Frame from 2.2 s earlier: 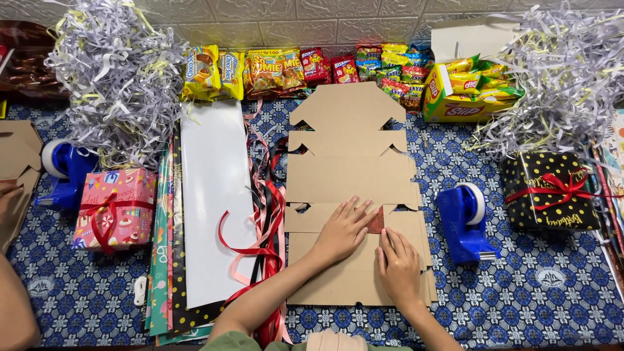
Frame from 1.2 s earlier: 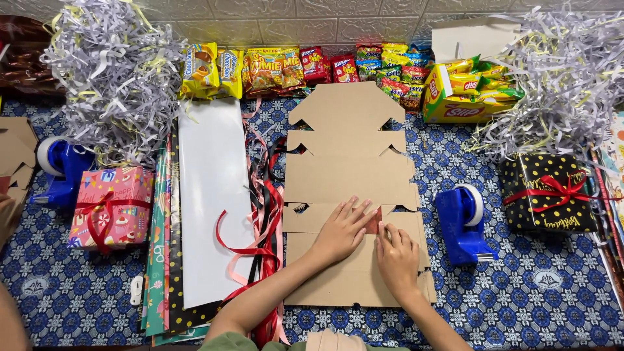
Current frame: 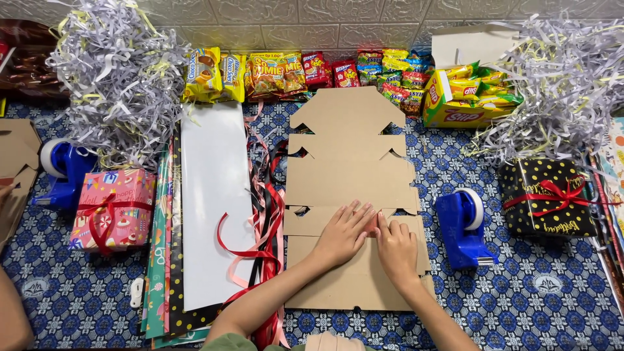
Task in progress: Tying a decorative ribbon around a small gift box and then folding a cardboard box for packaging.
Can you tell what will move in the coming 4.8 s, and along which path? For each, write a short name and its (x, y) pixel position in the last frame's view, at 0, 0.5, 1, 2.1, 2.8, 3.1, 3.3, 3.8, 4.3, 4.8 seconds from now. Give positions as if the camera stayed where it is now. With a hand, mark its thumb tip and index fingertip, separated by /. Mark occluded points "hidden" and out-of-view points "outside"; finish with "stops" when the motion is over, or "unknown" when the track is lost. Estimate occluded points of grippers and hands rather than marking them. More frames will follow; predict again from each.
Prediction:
flat brown cardboard box blank: (350, 167) (350, 168) (344, 167) (345, 167) (346, 168) (346, 170) (343, 169) (343, 170) (369, 175) (368, 173)
left hand: (366, 235)/(374, 213) (366, 234)/(375, 210) (363, 234)/(371, 211) (357, 227)/(370, 214) (302, 237)/(300, 217) (302, 240)/(288, 214) (302, 242)/(288, 218) (315, 233)/(296, 202) (344, 248)/(323, 216) (332, 229)/(323, 223)
right hand: (377, 230)/(381, 217) (379, 243)/(382, 229) (378, 241)/(382, 229) (398, 216)/(409, 203) (401, 212)/(408, 203) (368, 224)/(362, 221) (361, 226)/(353, 213) (341, 238)/(335, 217) stops

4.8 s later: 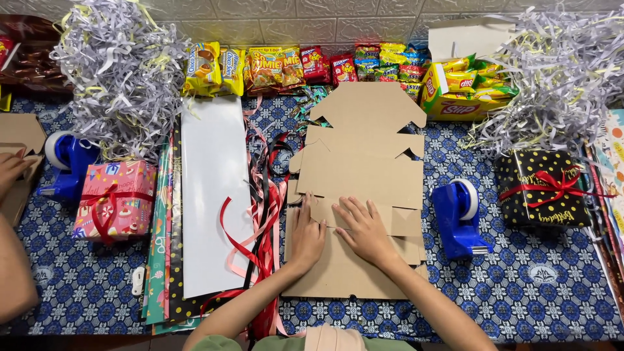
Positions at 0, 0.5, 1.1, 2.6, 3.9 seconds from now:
left hand: (328, 220)/(319, 214) (323, 223)/(326, 204) (326, 233)/(328, 205) (327, 228)/(322, 227) (328, 203)/(324, 195)
right hand: (334, 230)/(332, 206) (334, 230)/(338, 209) (359, 226)/(359, 191) (349, 229)/(337, 217) (350, 228)/(338, 217)

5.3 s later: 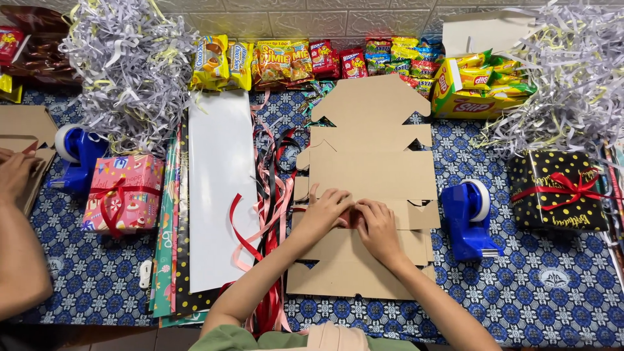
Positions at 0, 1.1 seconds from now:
left hand: (345, 225)/(349, 206) (348, 241)/(347, 220)
right hand: (361, 220)/(355, 208) (372, 215)/(367, 203)

